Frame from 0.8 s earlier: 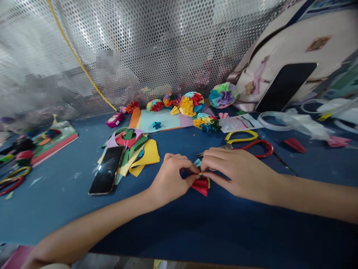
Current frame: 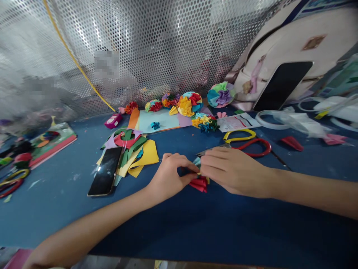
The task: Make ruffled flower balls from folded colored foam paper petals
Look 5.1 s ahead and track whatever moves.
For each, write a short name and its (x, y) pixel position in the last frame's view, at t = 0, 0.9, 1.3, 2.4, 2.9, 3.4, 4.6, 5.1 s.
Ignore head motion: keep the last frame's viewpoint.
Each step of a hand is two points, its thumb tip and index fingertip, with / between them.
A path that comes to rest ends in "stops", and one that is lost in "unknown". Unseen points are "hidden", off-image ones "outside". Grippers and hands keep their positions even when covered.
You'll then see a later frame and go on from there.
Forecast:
red, yellow and light blue petal cluster: (200, 181) (199, 173) (201, 172) (203, 174) (205, 173) (205, 173) (194, 164) (199, 165)
sewing needle: hidden (206, 162) (213, 151) (200, 144) stops
left hand: (194, 175)/(199, 175) (192, 170)/(197, 170) (194, 170)/(198, 170) (191, 171)/(197, 173) (191, 170)/(199, 166) (194, 168)/(199, 167) (183, 163)/(184, 162) (184, 163)/(192, 163)
right hand: (205, 169)/(207, 177) (214, 151)/(219, 157) (209, 147)/(198, 144) (208, 159)/(200, 160) (207, 163)/(203, 162) (208, 163)/(205, 163) (206, 171)/(190, 154) (213, 158)/(197, 144)

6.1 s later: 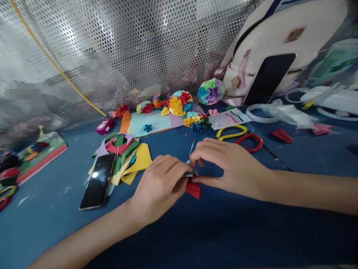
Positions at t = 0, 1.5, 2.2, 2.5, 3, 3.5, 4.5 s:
red, yellow and light blue petal cluster: (193, 185) (195, 186) (196, 186) (196, 187) (199, 190) stops
left hand: (185, 173)/(192, 177) (185, 177)/(192, 177) (183, 177)/(193, 177) (187, 179)/(189, 174) (188, 182)/(188, 174) (189, 184)/(186, 174) (188, 179)/(190, 181)
right hand: (190, 174)/(196, 167) (195, 174)/(200, 176) (197, 172)/(200, 176) (196, 173)/(200, 177) (191, 174)/(199, 177) (190, 175)/(197, 178) (193, 174)/(194, 177)

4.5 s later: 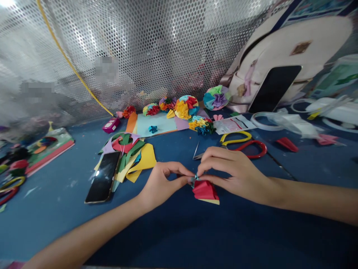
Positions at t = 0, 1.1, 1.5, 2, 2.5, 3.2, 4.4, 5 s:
red, yellow and light blue petal cluster: (205, 191) (206, 195) (203, 195) (194, 183) (190, 177) (196, 186) (197, 196) (197, 194)
sewing needle: (196, 149) (196, 149) (196, 149) (195, 156) (194, 163) (196, 172) (196, 179) (198, 179)
left hand: (194, 178)/(195, 180) (194, 183)/(193, 184) (194, 180)/(197, 187) (188, 171)/(190, 178) (180, 168)/(185, 168) (193, 173)/(196, 177) (191, 181)/(192, 186) (190, 182)/(190, 184)
right hand: (199, 173)/(200, 176) (199, 175)/(203, 179) (202, 141)/(197, 143) (204, 147)/(203, 151) (210, 156)/(205, 160) (205, 169)/(204, 172) (206, 168)/(205, 175) (197, 178)/(199, 180)

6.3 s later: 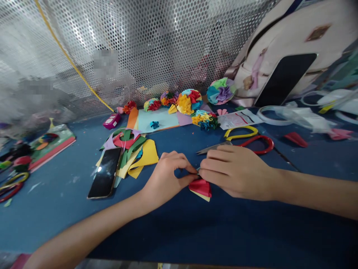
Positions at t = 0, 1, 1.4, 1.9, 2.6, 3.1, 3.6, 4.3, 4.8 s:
red, yellow and light blue petal cluster: (201, 188) (200, 187) (200, 181) (199, 181) (199, 181) (188, 159) (189, 159) (186, 160) (184, 164)
sewing needle: hidden hidden hidden hidden hidden (205, 130) (201, 139) hidden hidden
left hand: (194, 176)/(196, 178) (192, 174)/(196, 178) (191, 171)/(197, 175) (194, 168)/(195, 174) (191, 170)/(194, 175) (176, 158)/(180, 159) (177, 161)/(178, 162) (174, 159)/(177, 158) (175, 158)/(176, 159)
right hand: (206, 171)/(205, 176) (206, 175)/(205, 176) (208, 169)/(207, 176) (205, 171)/(207, 175) (207, 172)/(206, 176) (217, 127)/(214, 130) (211, 134)/(208, 137) (164, 135)/(154, 133) (166, 146)/(157, 142)

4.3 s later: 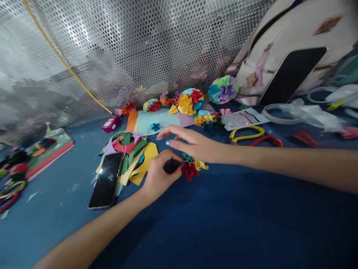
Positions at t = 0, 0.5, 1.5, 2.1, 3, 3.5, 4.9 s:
red, yellow and light blue petal cluster: (192, 166) (189, 171) (190, 163) (199, 173) (201, 170) (194, 164) (197, 165)
bright blue folded petal: (156, 127) (156, 127) (156, 130) (190, 140) (223, 166) (226, 164) (208, 189)
left hand: (178, 165)/(181, 165) (179, 164)/(180, 165) (178, 164)/(182, 162) (181, 161)/(185, 155) (193, 167)/(198, 173) (191, 170)/(196, 169) (196, 172)/(198, 175)
right hand: (167, 141)/(157, 140) (170, 152)/(160, 148) (161, 129)/(159, 129) (199, 140)/(198, 139) (230, 165)/(226, 162) (233, 161)/(227, 160) (216, 175)/(219, 178)

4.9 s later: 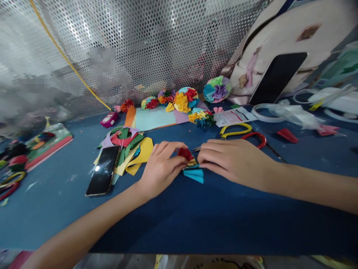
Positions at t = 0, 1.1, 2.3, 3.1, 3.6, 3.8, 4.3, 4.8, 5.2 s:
left hand: (184, 160)/(186, 163) (183, 163)/(185, 166) (186, 161)/(188, 166) (184, 158)/(185, 164) (190, 164)/(187, 167) (185, 160)/(186, 167) (193, 166)/(187, 168) (187, 160)/(187, 165) (184, 161)/(183, 166)
right hand: (201, 162)/(204, 165) (194, 164)/(197, 161) (194, 161)/(198, 162) (195, 163)/(201, 167) (196, 165)/(201, 167) (196, 165)/(200, 168) (197, 165)/(202, 168) (195, 163)/(200, 167) (194, 162)/(199, 166)

